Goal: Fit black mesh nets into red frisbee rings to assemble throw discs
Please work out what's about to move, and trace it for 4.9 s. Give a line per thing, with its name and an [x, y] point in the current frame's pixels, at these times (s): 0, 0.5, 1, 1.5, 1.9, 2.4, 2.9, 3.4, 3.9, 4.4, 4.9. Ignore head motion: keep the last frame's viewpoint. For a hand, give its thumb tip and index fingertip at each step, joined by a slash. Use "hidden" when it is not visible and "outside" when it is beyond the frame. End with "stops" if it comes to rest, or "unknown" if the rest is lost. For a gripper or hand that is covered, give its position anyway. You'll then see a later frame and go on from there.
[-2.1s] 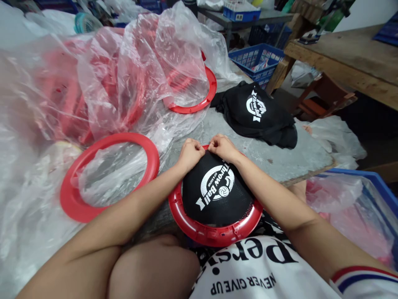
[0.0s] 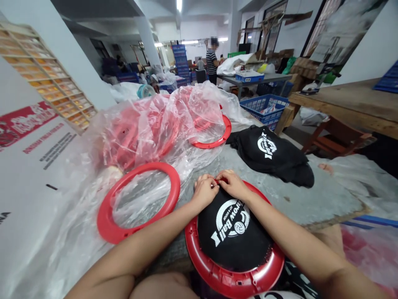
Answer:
left hand: [216, 186]/[216, 189] [215, 190]/[215, 191] [212, 185]/[213, 187] [212, 184]/[213, 186] [212, 184]/[214, 186] [211, 184]/[213, 187] [211, 184]/[213, 186] [206, 183]/[213, 178] [219, 187]/[223, 187] stops
right hand: [220, 182]/[217, 182] [223, 185]/[219, 184] [218, 183]/[219, 185] [219, 182]/[219, 184] [220, 181]/[219, 184] [220, 180]/[220, 184] [220, 181]/[220, 184] [225, 185]/[223, 180] [231, 188]/[230, 183] [228, 187]/[229, 189] [229, 186]/[230, 189]

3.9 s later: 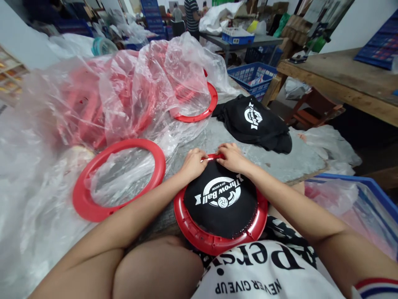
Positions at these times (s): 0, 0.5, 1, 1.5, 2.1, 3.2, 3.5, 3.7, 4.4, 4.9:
red plastic frisbee ring: [221, 205] [220, 205] [221, 206] [221, 206] [223, 194] stops
black mesh net with white logo: [221, 197] [221, 197] [221, 198] [221, 198] [223, 187] stops
left hand: [206, 160]/[209, 160] [209, 160]/[210, 162] [208, 159]/[209, 162] [206, 156]/[208, 158] [212, 164]/[211, 161] [210, 156]/[210, 157] [209, 155]/[210, 156] [208, 154]/[209, 156] [207, 153]/[208, 156] [211, 154]/[208, 156]
right hand: [218, 160]/[216, 156] [215, 159]/[215, 161] [216, 158]/[217, 161] [215, 162]/[214, 159] [229, 156]/[227, 154] [215, 155]/[215, 155] stops

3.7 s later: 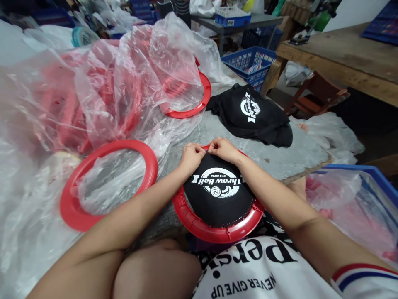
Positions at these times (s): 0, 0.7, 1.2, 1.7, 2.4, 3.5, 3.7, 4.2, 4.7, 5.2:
left hand: [202, 152]/[204, 154] [202, 151]/[203, 154] [206, 152]/[203, 154] [199, 153]/[202, 155] [210, 165]/[210, 158] [209, 153]/[209, 155] [208, 153]/[209, 155] [208, 152]/[209, 154] [207, 150]/[208, 153] [202, 151]/[207, 151]
right hand: [210, 151]/[211, 153] [211, 149]/[212, 153] [210, 150]/[211, 153] [214, 153]/[214, 153] [216, 151]/[213, 150] [216, 152]/[216, 154] [217, 151]/[217, 154] [216, 151]/[216, 155] [217, 150]/[218, 155] [219, 148]/[214, 145]

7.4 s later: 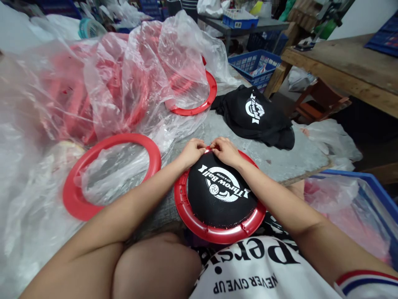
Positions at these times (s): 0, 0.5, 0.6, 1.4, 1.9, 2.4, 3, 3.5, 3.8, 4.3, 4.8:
red plastic frisbee ring: [220, 196] [221, 196] [221, 196] [220, 196] [220, 197] [220, 196] [224, 188] [222, 190] [222, 190] [222, 192] [221, 193]
left hand: [203, 150]/[207, 150] [200, 156]/[202, 157] [200, 156]/[201, 158] [198, 154]/[200, 157] [196, 154]/[198, 157] [194, 152]/[198, 152] [207, 161]/[205, 158] [210, 155]/[207, 155] [207, 151]/[207, 153] stops
right hand: [214, 149]/[211, 149] [214, 149]/[211, 149] [212, 148]/[210, 149] [205, 155]/[205, 156] [204, 153]/[206, 155] [205, 156]/[201, 154] [228, 149]/[227, 148] [228, 149]/[226, 149] [226, 149]/[225, 146] [214, 150]/[215, 151] [215, 149]/[215, 151]

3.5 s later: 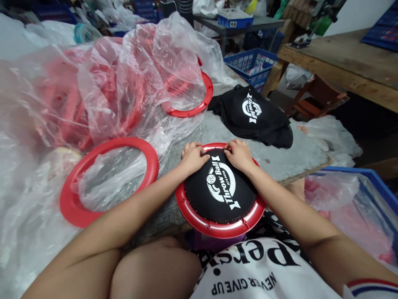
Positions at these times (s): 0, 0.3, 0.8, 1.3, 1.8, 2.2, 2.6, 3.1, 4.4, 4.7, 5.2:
left hand: [208, 157]/[205, 157] [205, 153]/[205, 154] [206, 153]/[206, 154] [205, 151]/[206, 153] [204, 151]/[205, 154] [203, 151]/[204, 152] [204, 149]/[205, 152] [207, 159]/[206, 159] [208, 157]/[209, 157] [207, 154]/[208, 155] [206, 153]/[207, 154]
right hand: [226, 150]/[225, 150] [224, 150]/[223, 147] [212, 151]/[212, 152] [213, 150]/[212, 152] [213, 149]/[213, 152] [212, 149]/[213, 152] [213, 149]/[213, 152] [223, 150]/[223, 152] [214, 152]/[213, 154] stops

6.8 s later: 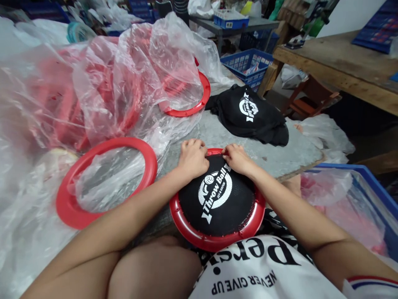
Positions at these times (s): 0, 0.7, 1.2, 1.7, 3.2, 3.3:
left hand: [205, 157]/[207, 157] [211, 165]/[210, 162] [208, 153]/[208, 155] [206, 152]/[207, 154] [199, 159]/[198, 160] [199, 157]/[198, 159]
right hand: [224, 156]/[222, 154] [226, 157]/[223, 155] [213, 152]/[214, 153] [213, 149]/[214, 152] [214, 149]/[213, 151] [214, 150]/[211, 150]

